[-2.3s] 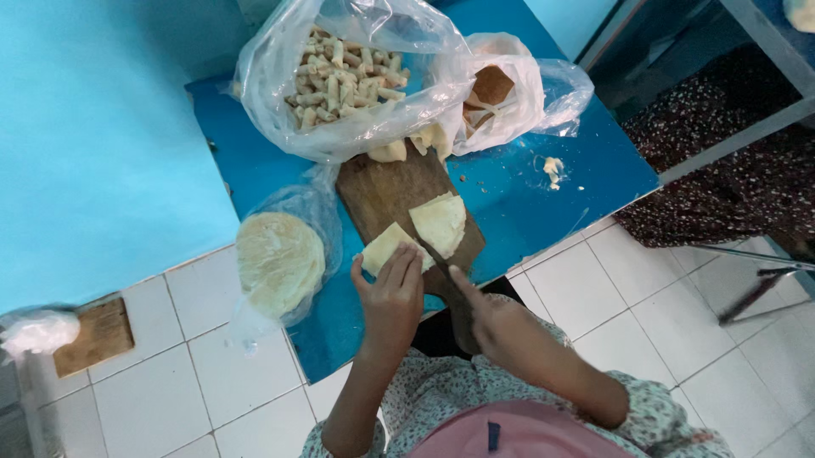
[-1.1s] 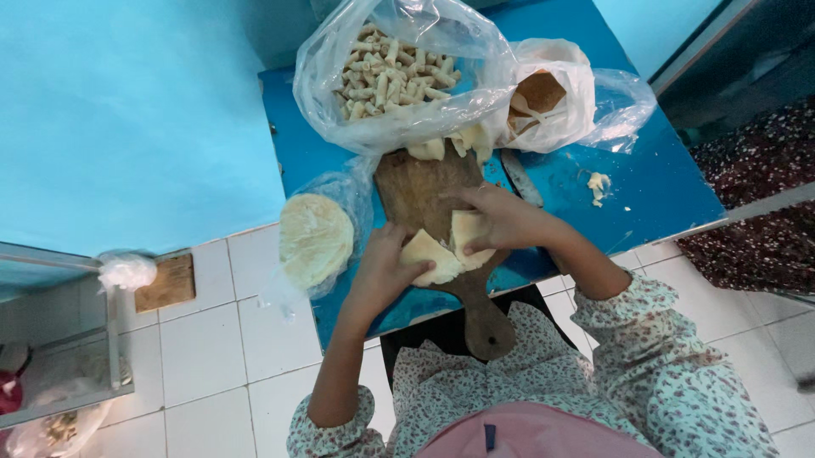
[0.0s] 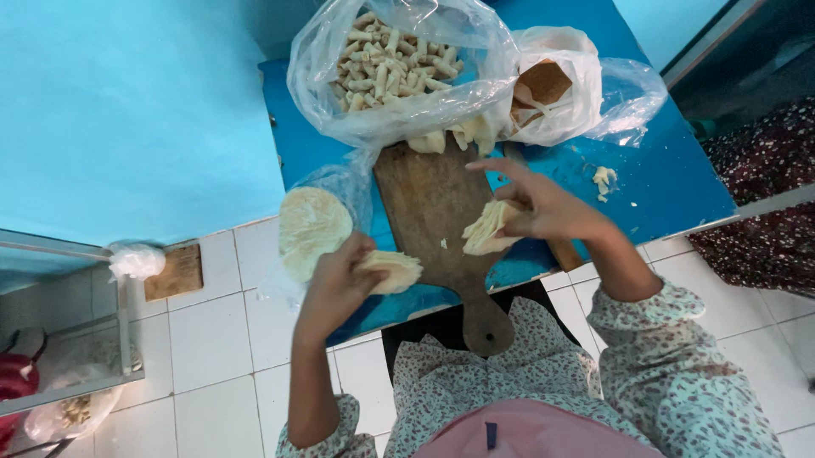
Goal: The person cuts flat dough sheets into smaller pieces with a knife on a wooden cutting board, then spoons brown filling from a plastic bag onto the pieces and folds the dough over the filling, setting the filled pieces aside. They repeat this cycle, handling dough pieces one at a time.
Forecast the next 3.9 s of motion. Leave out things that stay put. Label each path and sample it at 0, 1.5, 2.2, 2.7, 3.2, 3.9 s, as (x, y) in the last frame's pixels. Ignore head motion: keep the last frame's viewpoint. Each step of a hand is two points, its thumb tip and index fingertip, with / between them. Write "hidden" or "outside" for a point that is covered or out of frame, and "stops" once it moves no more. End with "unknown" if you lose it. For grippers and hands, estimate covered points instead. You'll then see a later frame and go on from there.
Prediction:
stack of cut dough sheets: (390, 271) (396, 170) (402, 171) (416, 165) (409, 172) (408, 162)
stack of cut dough sheets: (492, 228) (410, 172) hidden hidden hidden hidden
thin dough piece: hidden hidden hidden hidden (451, 139) (438, 201)
left hand: (385, 272)/(370, 248) (397, 158)/(384, 141) (409, 189)/(371, 143) (411, 177)/(402, 175) (411, 180)/(396, 161) (413, 187)/(407, 162)
right hand: (500, 237)/(469, 166) (421, 193)/(408, 165) (425, 150)/(423, 136) (441, 154)/(441, 135) (476, 135)/(479, 107) (468, 209)/(438, 196)

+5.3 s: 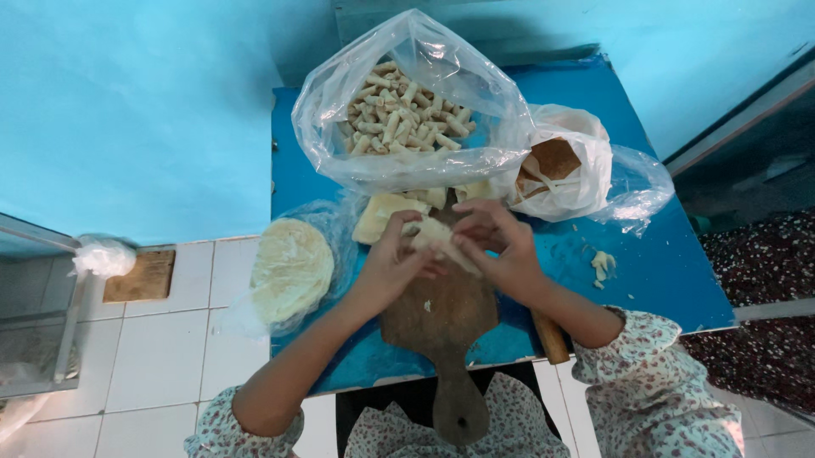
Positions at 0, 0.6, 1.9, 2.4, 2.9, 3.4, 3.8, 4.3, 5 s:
thin dough piece: (446, 242) (475, 216) (447, 235) (478, 206) (430, 247) (449, 232) stops
thin dough piece: hidden (411, 244) (440, 248) (400, 239) (398, 221) (414, 243) (444, 232) (442, 268) (441, 265)
left hand: (432, 247)/(426, 217) (399, 241)/(397, 204) (429, 255)/(428, 260) (379, 235)/(391, 235) (385, 224)/(384, 236) (409, 248)/(407, 240) (431, 265)/(430, 248) (431, 275)/(427, 241) (396, 250)/(398, 236)
right hand: (459, 243)/(461, 208) (494, 210)/(506, 180) (474, 235)/(477, 205) (505, 205)/(509, 188) (450, 265)/(443, 227) (459, 246)/(461, 201) (462, 246)/(468, 198) (452, 260)/(451, 204) (456, 250)/(449, 205)

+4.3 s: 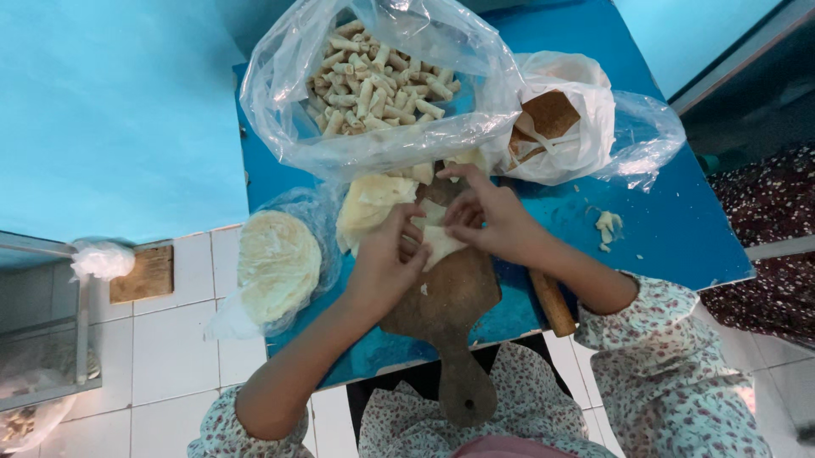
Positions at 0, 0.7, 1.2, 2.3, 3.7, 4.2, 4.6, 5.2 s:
thin dough piece: (384, 261) (384, 261) (388, 259) (428, 256) (447, 249) (446, 249) (447, 271) (447, 271)
thin dough piece: hidden hidden hidden hidden hidden (370, 252) (392, 263) (426, 239)
left hand: (428, 250)/(421, 215) (389, 229)/(389, 215) (392, 261)/(387, 240) (428, 255)/(413, 243) (427, 256)/(422, 217) (430, 267)/(425, 210) (374, 252)/(385, 233) (402, 265)/(407, 252)
right hand: (449, 233)/(442, 173) (452, 223)/(440, 176) (443, 237)/(426, 200) (441, 251)/(439, 202) (457, 239)/(453, 195) (461, 244)/(451, 206) (455, 235)/(453, 201) (444, 228)/(435, 199)

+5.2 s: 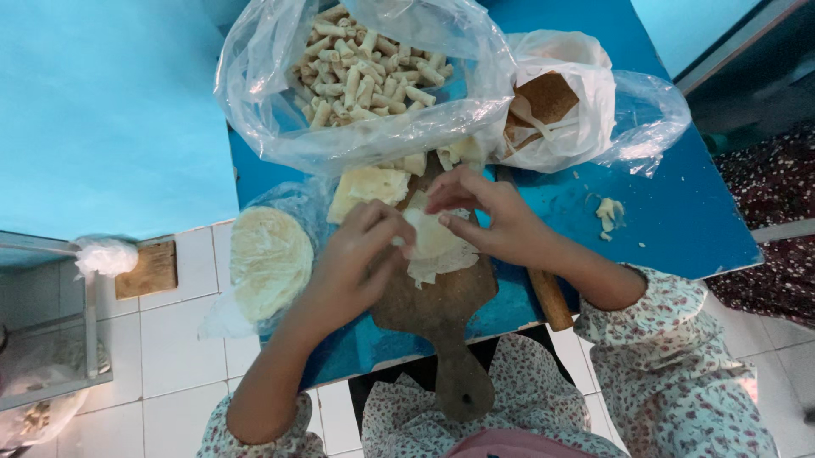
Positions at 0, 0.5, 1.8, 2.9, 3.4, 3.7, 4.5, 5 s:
thin dough piece: (422, 232) (437, 263) (430, 237) (440, 244) stops
left hand: (397, 258)/(403, 245) (416, 279)/(428, 265) (421, 251)/(418, 185) (375, 218)/(378, 202) (359, 203)/(354, 186) (356, 192)/(353, 188) (362, 196)/(357, 188) (370, 209)/(367, 198)
right hand: (440, 219)/(430, 190) (445, 277)/(422, 225) (447, 242)/(439, 178) (463, 246)/(449, 207) (451, 222)/(447, 190) (443, 212)/(443, 185) (483, 159)/(499, 119) (471, 183)/(474, 145)

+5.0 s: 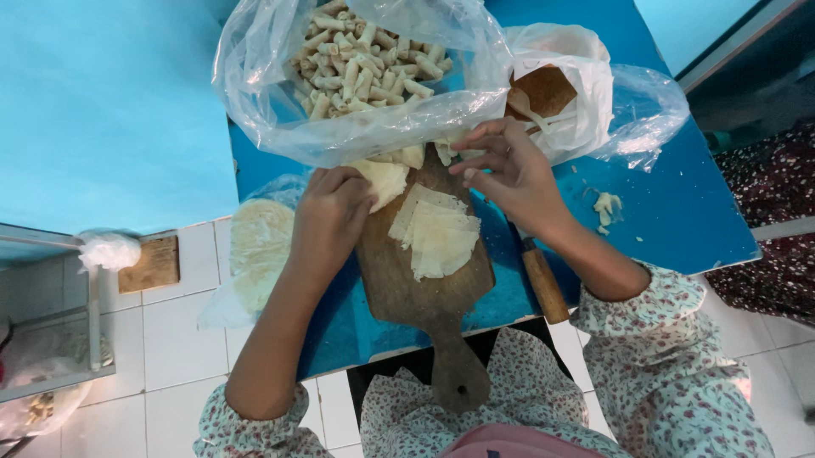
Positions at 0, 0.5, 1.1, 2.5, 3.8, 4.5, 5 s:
thin dough piece: hidden (367, 189) (401, 202) (445, 242) (446, 249) stops
left hand: (369, 203)/(367, 192) (338, 173)/(333, 172) (391, 208)/(390, 203) (433, 258)/(425, 231) (417, 252)/(404, 252) (414, 216)/(424, 197) (418, 208)/(412, 203)
right hand: (470, 178)/(473, 139) (454, 188)/(457, 163) (430, 235)/(432, 182) (471, 246)/(454, 194) (462, 223)/(452, 196) stops

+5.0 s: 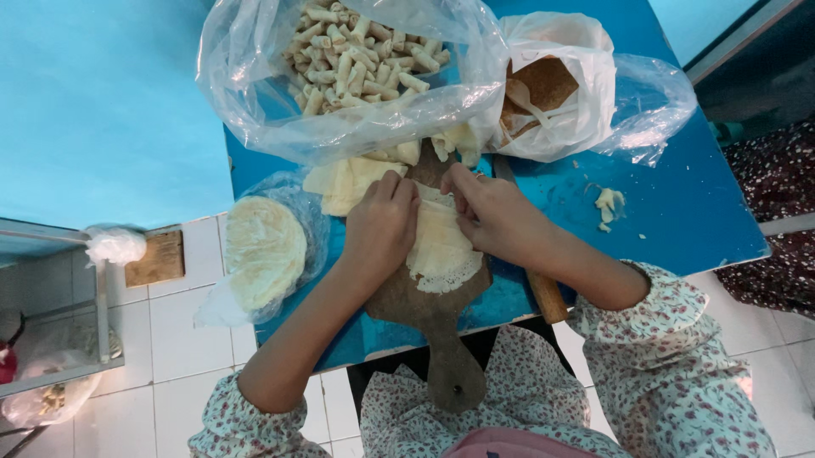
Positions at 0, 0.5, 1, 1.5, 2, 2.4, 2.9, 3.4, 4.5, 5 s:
thin dough piece: hidden hidden (360, 182) (408, 237) (436, 273) (454, 273) (451, 267) stops
left hand: (417, 204)/(411, 199) (393, 199)/(396, 184) (347, 190)/(338, 179) (396, 217)/(403, 218) (429, 273)/(437, 222) (438, 300)/(438, 226) (437, 302)/(439, 258) (432, 299)/(421, 285) (419, 225)/(412, 224) (413, 224)/(404, 211)
right hand: (460, 218)/(449, 189) (457, 211)/(448, 184) (448, 215)/(438, 196) (429, 242)/(427, 179) (442, 265)/(416, 192) (465, 276)/(435, 216) (460, 272)/(430, 218) (519, 202)/(513, 160) (659, 234)/(619, 192) (660, 216)/(618, 182)

